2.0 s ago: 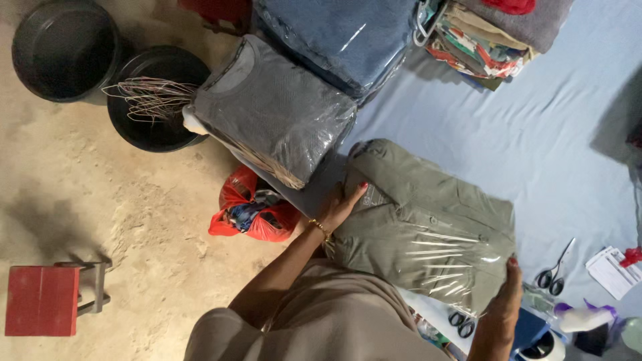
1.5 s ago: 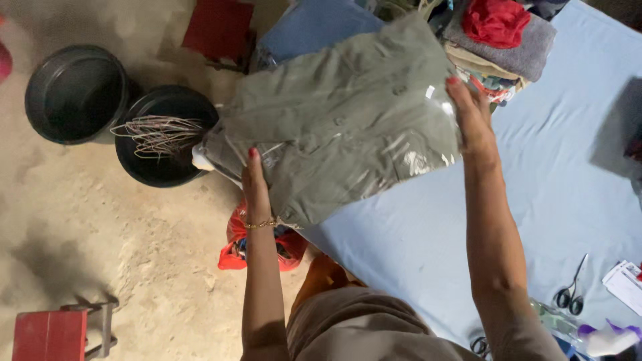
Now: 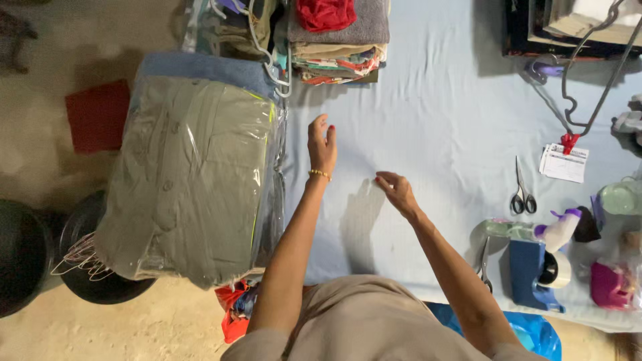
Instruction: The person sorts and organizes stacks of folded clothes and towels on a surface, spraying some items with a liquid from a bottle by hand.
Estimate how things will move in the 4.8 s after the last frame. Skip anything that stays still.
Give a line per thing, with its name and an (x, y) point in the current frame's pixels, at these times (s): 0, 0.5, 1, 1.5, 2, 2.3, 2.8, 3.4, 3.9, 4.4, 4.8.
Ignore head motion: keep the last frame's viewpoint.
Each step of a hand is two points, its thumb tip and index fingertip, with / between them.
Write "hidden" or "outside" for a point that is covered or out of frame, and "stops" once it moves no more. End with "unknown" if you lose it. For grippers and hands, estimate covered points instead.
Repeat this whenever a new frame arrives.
clothes stack with gray towel and red briefs: (337, 30) (337, 30) (334, 19) (338, 33) (360, 80) (399, 130) (460, 181) (460, 153) (474, 182) stops
left hand: (332, 130)/(325, 118) (291, 43)/(294, 43) (284, 44)/(295, 53) (286, 57)/(291, 62) (307, 100)/(316, 98) (338, 137)/(346, 133) (405, 175)/(410, 172) (457, 168)/(459, 136) (389, 107)/(382, 94) (338, 36)/(313, 31) (341, 31)/(311, 26)
right hand: (378, 178)/(378, 173) (400, 59)/(394, 66) (370, 50)/(368, 58) (373, 57)/(370, 59) (396, 92)/(391, 89) (437, 132)/(431, 126) (502, 186)/(498, 179) (496, 165)/(519, 148) (479, 113)/(491, 100) (376, 41)/(383, 40) (376, 35)/(376, 37)

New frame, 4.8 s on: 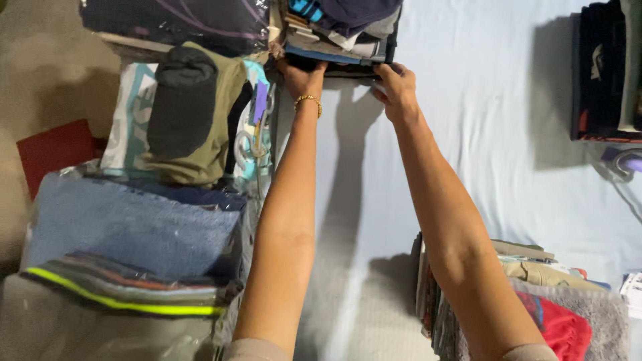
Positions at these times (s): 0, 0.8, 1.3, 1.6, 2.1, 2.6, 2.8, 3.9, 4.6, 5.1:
clothes stack with navy blue-striped briefs: (339, 25) (353, 18) (358, 140) (357, 224) (350, 302) (378, 301) (375, 314) (364, 360) stops
gray hangers with purple tag: (261, 145) (261, 145) (261, 145) (261, 145) (261, 145) (261, 145) (261, 145) (468, 253) (547, 264) (519, 261)
left hand: (328, 59)/(281, 51) (328, 92)/(304, 81) (336, 196)/(311, 181) (326, 275)/(312, 253) (274, 277)/(282, 257) (313, 280)/(320, 262) (310, 274)/(292, 252) (375, 341)/(382, 326) (283, 210)/(256, 195) (257, 171)/(249, 168)
right hand: (380, 67)/(380, 65) (384, 87)/(382, 90) (392, 191)/(387, 189) (392, 270)/(396, 258) (415, 328)/(402, 297) (420, 322)/(417, 296) (426, 352)/(420, 322) (465, 258)/(451, 260) (493, 207)/(488, 201) (271, 147)/(273, 135)

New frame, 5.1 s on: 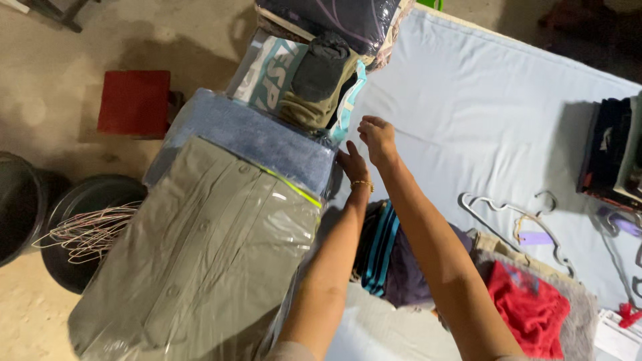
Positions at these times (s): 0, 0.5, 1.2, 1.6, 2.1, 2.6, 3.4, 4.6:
shirt stack with teal Vespa shirt: (299, 85) (299, 85) (299, 85) (302, 97) (364, 113) (431, 140) (466, 149) outside
left hand: (348, 136)/(336, 136) (335, 130)/(334, 133) (336, 145)/(331, 142) (333, 155)/(330, 147) (327, 159)/(333, 151) (382, 119)/(361, 124) (420, 130)/(413, 124) outside
right hand: (363, 124)/(363, 118) (348, 112)/(349, 112) (330, 118)/(331, 126) (337, 111)/(335, 115) (399, 131)/(401, 134) (467, 159)/(467, 157) (524, 158)/(513, 155) outside

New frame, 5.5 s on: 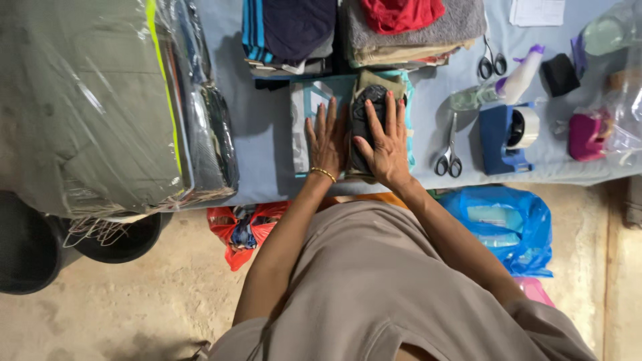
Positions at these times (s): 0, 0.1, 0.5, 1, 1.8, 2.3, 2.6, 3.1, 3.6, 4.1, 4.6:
pile of olive and dark gray socks: (375, 120) (375, 120) (375, 122) (381, 145) (365, 153) (370, 146) (380, 148) (474, 175) (467, 166) (469, 162) (470, 162)
black-handled scissors: (449, 150) (449, 150) (449, 150) (449, 150) (441, 147) (460, 158) (466, 168) (472, 175) (472, 175) (475, 162) (510, 147)
blue tape dispenser: (507, 137) (507, 137) (507, 137) (507, 137) (507, 137) (507, 137) (507, 137) (507, 137) (529, 151) (549, 141) (549, 141)
left hand: (346, 129)/(342, 102) (342, 129)/(342, 105) (361, 128)/(335, 113) (375, 137)/(344, 127) (349, 144)/(342, 133) (355, 139)/(346, 127) (360, 140)/(354, 129) (448, 167)/(434, 157) (445, 163)/(422, 149) stops
right hand: (355, 137)/(370, 99) (356, 136)/(369, 98) (389, 136)/(403, 117) (397, 158)/(386, 150) (416, 174)/(436, 153) (448, 184)/(463, 164) (457, 186)/(478, 172) (495, 182)/(545, 181) (516, 173)/(550, 170) (468, 182)/(471, 165) (500, 157)/(512, 137)

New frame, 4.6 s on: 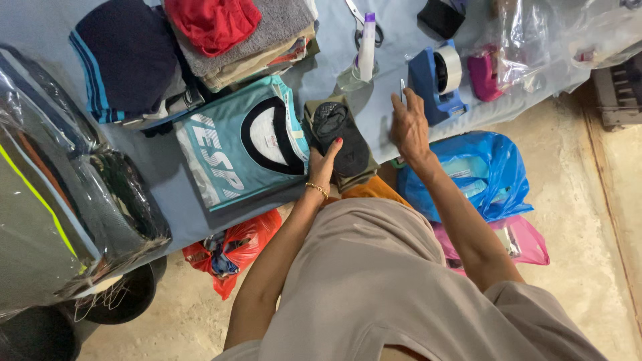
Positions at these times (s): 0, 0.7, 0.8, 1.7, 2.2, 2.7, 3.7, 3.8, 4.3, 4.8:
shirt stack with teal Vespa shirt: (243, 143) (243, 143) (243, 143) (243, 143) (242, 140) (241, 140) (242, 131) (244, 133) (228, 141) (228, 140)
pile of olive and dark gray socks: (339, 140) (363, 103) (371, 99) (298, 139) stops
black-handled scissors: (403, 100) (398, 133) stops
spray bottle with white and purple head: (362, 62) (428, 41) (443, 48) (272, 188) (280, 185) (268, 187) (263, 190) (271, 192) (266, 215) (286, 200)
left hand: (338, 140)/(326, 132) (370, 110)/(359, 103) (377, 103)/(358, 97) (193, 197)/(178, 186) (203, 197)/(195, 188) (205, 192)/(198, 187) (209, 189)/(202, 182) (207, 188)/(206, 181) (163, 146)/(174, 147) (182, 183)/(192, 179)
right hand: (394, 115)/(394, 93) (398, 45)/(411, 24) (412, 51)/(423, 39) (246, 197)/(238, 188) (250, 191)/(249, 184) (231, 195)/(237, 187) (228, 205)/(233, 195) (236, 204)/(241, 196) (241, 230)/(221, 222) (256, 210)/(245, 199)

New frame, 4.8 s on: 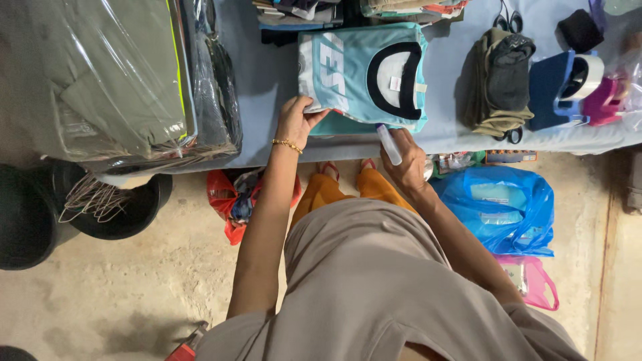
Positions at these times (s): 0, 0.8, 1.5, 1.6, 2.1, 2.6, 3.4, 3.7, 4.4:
shirt stack with teal Vespa shirt: (361, 76) (363, 76) (367, 72) (369, 75) (367, 77) (367, 74) (371, 72) (369, 75) (381, 68)
left hand: (309, 94)/(318, 95) (318, 104)/(314, 110) (324, 89)/(324, 94) (315, 108)/(304, 109) (320, 117)/(306, 118) (322, 85)/(324, 90) (318, 102)/(314, 105) (319, 104)/(314, 115) (363, 44)/(364, 47)
right hand: (384, 145)/(385, 128) (381, 146)/(379, 127) (393, 138)/(396, 119) (391, 139)/(394, 119) (392, 139)/(393, 118) (389, 146)/(390, 126) (385, 140)/(389, 125) (385, 139)/(386, 121) (388, 141)/(379, 118)

